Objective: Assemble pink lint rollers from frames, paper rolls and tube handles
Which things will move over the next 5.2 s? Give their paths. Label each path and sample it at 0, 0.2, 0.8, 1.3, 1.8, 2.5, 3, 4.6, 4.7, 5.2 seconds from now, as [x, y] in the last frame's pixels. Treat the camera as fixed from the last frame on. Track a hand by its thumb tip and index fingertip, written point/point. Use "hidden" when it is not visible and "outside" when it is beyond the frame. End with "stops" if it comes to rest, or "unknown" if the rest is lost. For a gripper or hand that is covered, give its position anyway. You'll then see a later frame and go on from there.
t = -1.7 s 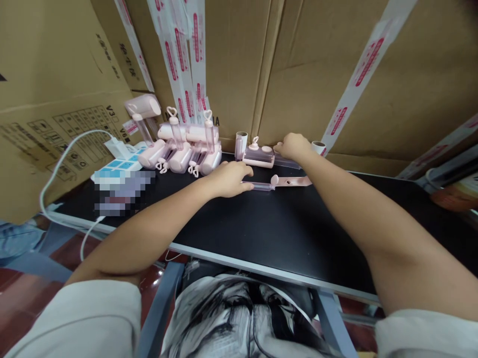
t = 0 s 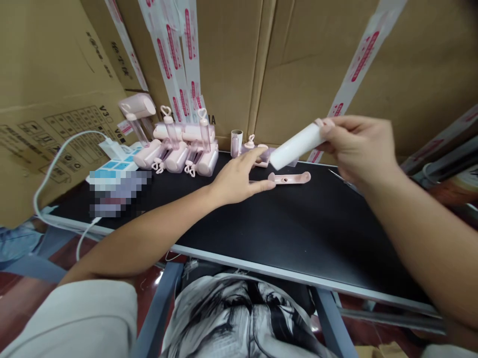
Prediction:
white paper roll: [297, 146] [281, 169] [282, 180] [277, 187] [268, 193] [271, 174] [276, 179] [341, 162] [344, 161] [318, 177]
pink roller frame: [290, 179] [290, 179] [290, 179] [290, 179] [290, 179] hidden hidden hidden [311, 143] [302, 147]
round pink end cap: [321, 125] [309, 156] [320, 176] [308, 181] [300, 182] [296, 194] [297, 193] [374, 161] [383, 157] [344, 161]
round pink end cap: hidden hidden hidden hidden [275, 172] [254, 162] [259, 167] [310, 161] [311, 163] [292, 192]
left hand: [272, 183]/[268, 153] [272, 187]/[274, 163] [271, 195]/[277, 172] [269, 204]/[279, 168] [271, 202]/[278, 175] [275, 163]/[262, 164] [279, 166]/[266, 169] unknown
right hand: [316, 126]/[317, 127] [306, 159]/[304, 153] [313, 187]/[315, 165] [302, 195]/[304, 173] [296, 194]/[299, 171] [288, 203]/[294, 184] [287, 205]/[289, 186] [368, 162]/[327, 151] [383, 157]/[328, 151] [357, 155]/[294, 178]

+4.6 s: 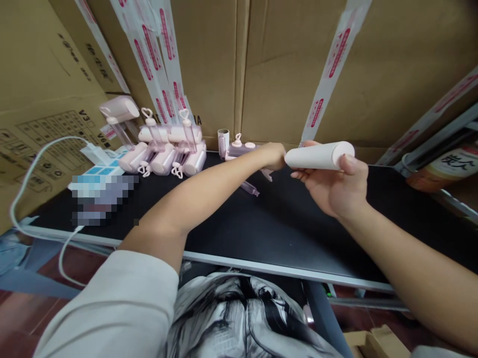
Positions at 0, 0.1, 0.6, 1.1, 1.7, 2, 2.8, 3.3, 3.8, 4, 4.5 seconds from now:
white paper roll: [317, 157] [320, 156] [297, 173] [299, 177] [278, 206] [279, 212] [274, 212] [289, 191] [290, 193] [294, 190] [291, 175]
pink roller frame: hidden [294, 140] [281, 145] [284, 162] [261, 213] [260, 217] [257, 215] [268, 186] [271, 192] [272, 192] [267, 171]
round pink end cap: [344, 155] [352, 152] [318, 156] [319, 163] [288, 187] [290, 192] [288, 191] [289, 186] [286, 196] [290, 193] [279, 174]
round pink end cap: [287, 158] [287, 161] [272, 189] hidden hidden hidden hidden hidden hidden hidden hidden
right hand: [339, 157]/[304, 147] [351, 151]/[304, 148] [330, 150]/[274, 175] [319, 157]/[281, 160] [280, 185]/[268, 201] [280, 191]/[270, 206] [276, 189]/[266, 205] [276, 195]/[269, 180] [272, 210]/[273, 171] [275, 208]/[274, 172] [286, 193]/[281, 169]

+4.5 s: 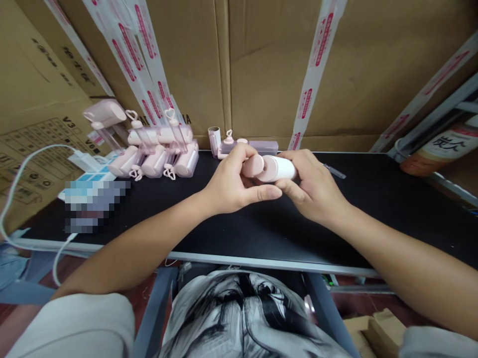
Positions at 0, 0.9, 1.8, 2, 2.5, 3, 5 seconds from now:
white paper roll: [279, 169] [271, 168] [286, 157] [286, 160] [296, 159] [288, 163] [271, 165]
pink roller frame: [255, 167] [259, 176] [273, 160] [274, 163] [280, 165] [273, 169] [258, 171]
clear purple tube handle with heart loop: [228, 172] [228, 172] [231, 197] [241, 179] [251, 177] [249, 178] [237, 179]
clear purple roller cover: [264, 146] [264, 146] [264, 146] [264, 146] [264, 146] [264, 146] [278, 140]
left hand: [282, 198]/[257, 166] [250, 154]/[252, 149] [242, 203]/[238, 193] [245, 188]/[245, 183] [262, 183]/[261, 174] [259, 182]/[255, 178] [257, 175]/[251, 184]
right hand: [274, 188]/[271, 164] [267, 181]/[269, 164] [285, 153]/[275, 164] [285, 159]/[274, 167] [284, 169]/[276, 165] [276, 175]/[275, 161] [282, 145]/[286, 144]

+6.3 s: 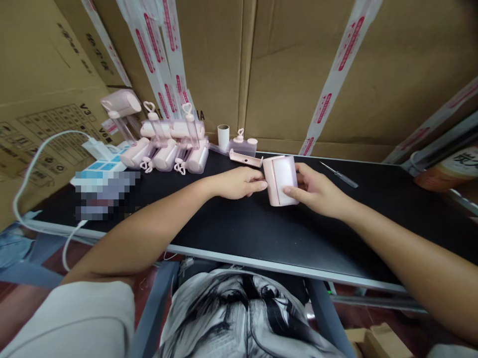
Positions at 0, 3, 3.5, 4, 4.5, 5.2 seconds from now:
white paper roll: [285, 180] hidden [118, 94] [124, 93] [159, 179] [159, 175]
pink roller frame: [270, 182] hidden [114, 103] [118, 103] [159, 187] [157, 183]
clear purple tube handle with heart loop: [250, 185] hidden [121, 130] [105, 130] [141, 203] [139, 200]
clear purple roller cover: [286, 180] hidden [120, 92] [128, 91] [160, 178] [160, 174]

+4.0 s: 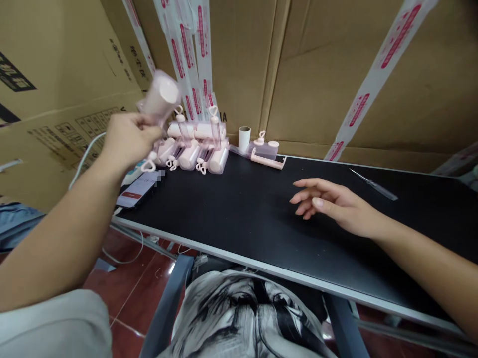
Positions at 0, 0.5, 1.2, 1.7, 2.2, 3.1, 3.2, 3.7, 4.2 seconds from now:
white paper roll: [162, 96] [185, 176] [185, 173] [197, 170] stops
pink roller frame: [155, 105] [183, 183] [181, 179] hidden hidden hidden hidden [205, 176] [205, 176]
clear purple tube handle with heart loop: [142, 129] [166, 197] [165, 194] [182, 191] stops
clear purple roller cover: [164, 94] [186, 175] [186, 172] [199, 170] stops
clear purple tube handle: [238, 150] [238, 150] [238, 150] [238, 150] [248, 151] [314, 182] [314, 182] [313, 175] [335, 187]
pink heart-loop cap: [261, 137] [261, 137] [261, 137] [261, 137] [261, 137] [261, 137] [261, 137] [272, 143] [293, 153]
left hand: [163, 133]/[157, 128] [176, 197]/[173, 194] [176, 191]/[166, 193] [193, 171]/[181, 171] [239, 146]/[243, 143] [300, 177]/[299, 176] [305, 183]/[303, 175] [265, 136]/[261, 131] [309, 157]/[285, 159]
right hand: [309, 201]/[296, 188] [308, 201]/[295, 189] [304, 202]/[292, 192] [301, 202]/[289, 195] [297, 205]/[288, 198] [313, 181]/[302, 176] [310, 181]/[305, 180] [311, 182]/[319, 175] [323, 175]/[315, 167]

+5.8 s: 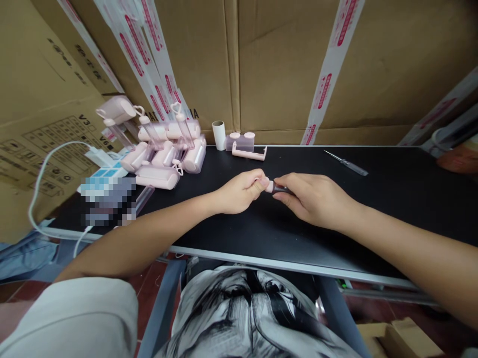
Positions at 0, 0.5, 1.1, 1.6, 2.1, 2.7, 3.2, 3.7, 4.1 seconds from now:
white paper roll: [219, 134] [219, 134] [219, 134] [221, 136] [222, 136] [305, 145] [303, 146] [305, 149] [302, 152]
round pink end cap: [235, 135] [235, 135] [235, 135] [235, 135] [235, 135] [235, 134] [235, 133] [284, 135] [281, 142]
left hand: [277, 177]/[261, 191] [278, 183]/[263, 194] [236, 145]/[237, 148] [230, 123]/[230, 118] [233, 126]/[226, 117] [296, 124]/[286, 126] [237, 141]/[235, 132] [285, 138]/[281, 137] [283, 146]/[281, 140]
right hand: [277, 194]/[276, 192] [275, 197]/[276, 196] [270, 192]/[267, 189] [269, 191]/[264, 182] [271, 188]/[266, 181] [285, 165]/[292, 138] [288, 167]/[290, 142] [288, 166]/[291, 145] [286, 170]/[293, 142]

